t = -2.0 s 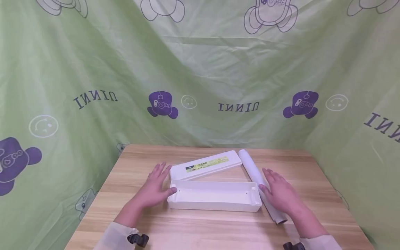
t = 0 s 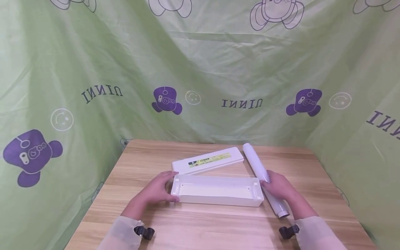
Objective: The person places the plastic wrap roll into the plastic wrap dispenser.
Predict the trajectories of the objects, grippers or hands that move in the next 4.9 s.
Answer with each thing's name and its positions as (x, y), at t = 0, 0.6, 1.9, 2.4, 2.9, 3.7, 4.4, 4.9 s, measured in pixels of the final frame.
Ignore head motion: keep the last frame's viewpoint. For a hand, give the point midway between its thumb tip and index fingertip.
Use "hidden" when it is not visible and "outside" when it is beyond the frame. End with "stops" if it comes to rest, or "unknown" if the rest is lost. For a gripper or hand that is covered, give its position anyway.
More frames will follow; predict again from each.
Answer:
plastic wrap roll: (263, 177) (264, 177) (263, 174) (261, 171) (260, 169) (253, 167) (250, 167) (247, 167)
right hand: (265, 178) (266, 177) (268, 175) (268, 174) (267, 173) (261, 171) (257, 171) (254, 171)

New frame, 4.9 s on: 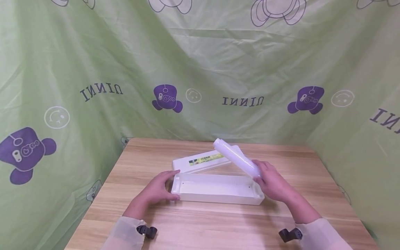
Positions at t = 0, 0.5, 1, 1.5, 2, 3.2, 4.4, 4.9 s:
plastic wrap roll: (248, 166) (245, 167) (241, 168) (238, 168) (233, 169) (226, 172) (219, 181) (218, 183)
right hand: (255, 170) (252, 170) (249, 172) (245, 173) (241, 173) (235, 176) (227, 183) (224, 185)

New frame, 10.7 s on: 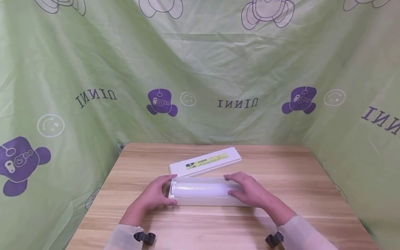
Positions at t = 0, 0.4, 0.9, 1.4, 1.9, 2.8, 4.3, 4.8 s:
right hand: (227, 186) (229, 186) (231, 185) (234, 186) (237, 187) (243, 189) (251, 190) unknown

